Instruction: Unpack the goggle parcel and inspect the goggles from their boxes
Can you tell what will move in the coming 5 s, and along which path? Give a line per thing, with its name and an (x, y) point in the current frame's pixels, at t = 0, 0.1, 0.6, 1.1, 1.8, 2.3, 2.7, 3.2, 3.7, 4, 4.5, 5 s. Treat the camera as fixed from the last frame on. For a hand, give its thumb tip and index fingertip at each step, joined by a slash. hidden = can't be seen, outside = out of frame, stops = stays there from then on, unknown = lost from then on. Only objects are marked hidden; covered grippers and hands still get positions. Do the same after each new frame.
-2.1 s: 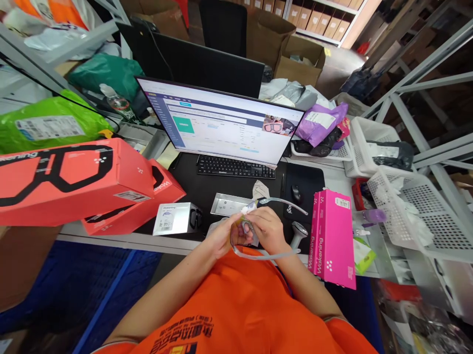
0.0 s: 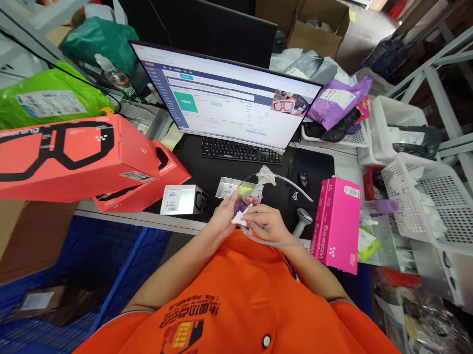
mirrored sports goggles: (245, 200) (247, 202) (246, 197) (247, 197) (241, 193) (246, 192) (244, 199) (247, 202) (248, 205) (251, 203) (255, 189) (255, 199)
white cleaning wipe: (241, 216) (244, 225) (237, 216) (245, 203) (272, 225) (263, 184) (255, 188) (249, 191) (251, 195) (271, 185) (315, 199) (267, 186)
left hand: (241, 188)/(249, 200) (242, 190)/(250, 202) (242, 188)/(250, 199) (244, 186)/(251, 196) (233, 183)/(241, 196) (237, 180)/(244, 197) (239, 186)/(245, 203) (244, 190)/(249, 207) (246, 193)/(250, 205) (248, 190)/(252, 208) (256, 204)/(248, 199) (257, 211)/(254, 206)
right hand: (250, 219)/(240, 222) (251, 225)/(242, 228) (249, 216)/(238, 220) (253, 206)/(242, 206) (276, 222)/(272, 220) (268, 190)/(259, 184) (258, 188)/(252, 187) (255, 194)/(249, 194) (253, 200)/(250, 199) (275, 190)/(270, 189) (319, 200)/(321, 196) (271, 199)/(261, 192)

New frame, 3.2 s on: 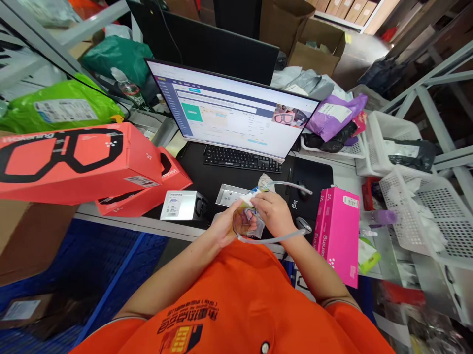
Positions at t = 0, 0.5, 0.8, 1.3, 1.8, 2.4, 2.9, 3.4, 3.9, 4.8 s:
mirrored sports goggles: (247, 209) (248, 212) (251, 210) (255, 197) (255, 206) (259, 198) (260, 203) (261, 201) (262, 201) (258, 200)
white cleaning wipe: (250, 199) (251, 203) (271, 194) (314, 209) (267, 194) (251, 194) (276, 184) (292, 211) (256, 208) (269, 187)
left hand: (245, 198)/(249, 214) (247, 201)/(250, 213) (249, 198)/(251, 216) (255, 211)/(248, 206) (257, 218)/(254, 213) (256, 217)/(254, 212) (257, 219)/(252, 214) (260, 217)/(250, 216) (256, 217)/(255, 211) (256, 214)/(252, 211)
right hand: (255, 201)/(249, 202) (253, 208)/(250, 207) (274, 199)/(270, 197) (317, 210)/(319, 205) (270, 207)/(261, 200) (260, 209)/(249, 196) (278, 197)/(270, 188) (298, 210)/(296, 204) (259, 217)/(249, 210) (270, 199)/(261, 192)

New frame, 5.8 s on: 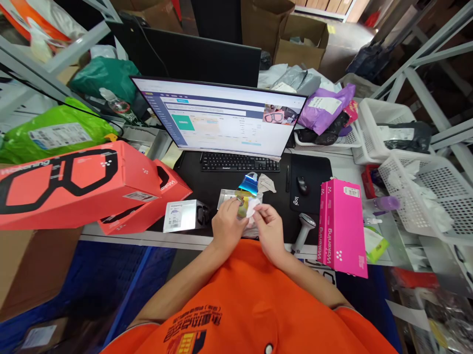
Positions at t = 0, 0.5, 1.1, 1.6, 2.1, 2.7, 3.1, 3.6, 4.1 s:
mirrored sports goggles: (247, 195) (253, 195) (254, 200) (254, 198) (255, 200) (250, 197) (247, 192) (247, 196) (243, 193)
white cleaning wipe: (253, 206) (255, 208) (261, 201) (258, 207) (269, 202) (252, 205) (247, 201) (260, 205) (249, 205)
left hand: (245, 209)/(242, 205) (251, 213)/(250, 208) (247, 215)/(249, 211) (249, 216)/(249, 212) (244, 216)/(246, 213) (243, 217)/(244, 215) (241, 217)/(242, 215) (245, 210)/(244, 203) (243, 212)/(242, 203)
right hand: (254, 212)/(254, 210) (251, 213)/(260, 215) (258, 203)/(273, 206) (255, 206)/(260, 203) (273, 193)/(278, 196) (249, 221)/(236, 208) (248, 219)/(233, 208) (263, 203)/(268, 200) (246, 208)/(254, 213)

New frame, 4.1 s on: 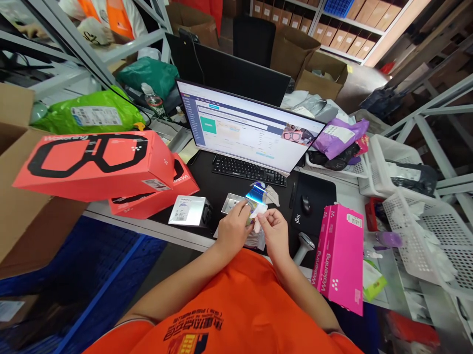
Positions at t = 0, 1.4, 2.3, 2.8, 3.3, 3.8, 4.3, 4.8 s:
mirrored sports goggles: (254, 200) (254, 198) (271, 197) (265, 225) (259, 223) (257, 223) (262, 213) (266, 203)
white cleaning wipe: (259, 211) (255, 212) (280, 206) (274, 227) (260, 219) (258, 222) (300, 203) (259, 214)
left hand: (251, 218)/(251, 209) (251, 220)/(252, 203) (246, 228)/(251, 210) (256, 227)/(270, 214) (254, 222)/(259, 217) (256, 224)/(261, 218) (249, 218)/(256, 207) (256, 211)/(257, 198)
right hand: (257, 214)/(263, 220) (249, 213)/(263, 220) (276, 203)/(291, 212) (270, 232)/(287, 232) (259, 226)/(271, 226) (257, 227)/(273, 228) (302, 202)/(308, 214) (263, 210)/(274, 222)

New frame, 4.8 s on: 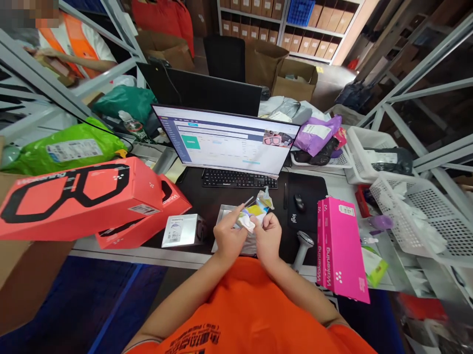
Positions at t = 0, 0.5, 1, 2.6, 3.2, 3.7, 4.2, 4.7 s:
mirrored sports goggles: (256, 209) (253, 209) (255, 210) (247, 215) (251, 220) (294, 201) (303, 202) (292, 195)
left hand: (247, 219)/(246, 206) (245, 218)/(245, 206) (244, 219)/(245, 208) (241, 224)/(236, 212) (238, 228)/(241, 213) (249, 223)/(245, 205) (257, 212)/(256, 215) (248, 214)/(248, 220)

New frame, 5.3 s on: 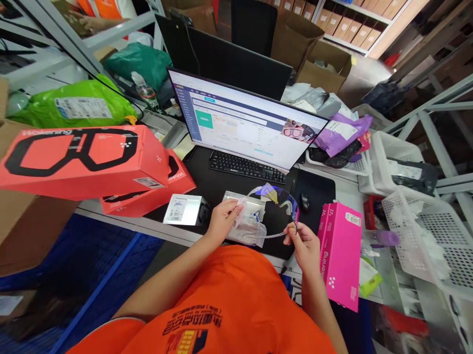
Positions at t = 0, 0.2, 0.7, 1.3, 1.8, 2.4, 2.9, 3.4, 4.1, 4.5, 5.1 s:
mirrored sports goggles: (279, 198) (269, 207) (258, 224) (263, 230) (275, 220) (286, 226) (278, 228) (269, 236) (247, 238) (245, 236) (239, 228)
clear plastic sleeve bag: (246, 233) (246, 233) (246, 233) (246, 233) (242, 230) (244, 226) (233, 228) (229, 225) (224, 223) (223, 225) (230, 226)
left hand: (242, 206)/(244, 214) (240, 206)/(241, 215) (241, 219)/(245, 220) (240, 219)/(244, 213) (256, 237)/(247, 239) (240, 229)/(247, 225) (239, 236)/(235, 231) (231, 230)/(230, 235) (231, 229)/(230, 237) (229, 231)/(225, 240) (225, 228)/(222, 238)
right hand: (290, 227)/(287, 229) (286, 229)/(283, 229) (282, 229)/(278, 228) (285, 228)/(283, 222) (290, 228)/(285, 223) (304, 236)/(304, 232) (295, 241)/(294, 238) (284, 250)/(281, 246) (268, 248)/(262, 244) (260, 242)/(255, 239) (253, 230)/(247, 231)

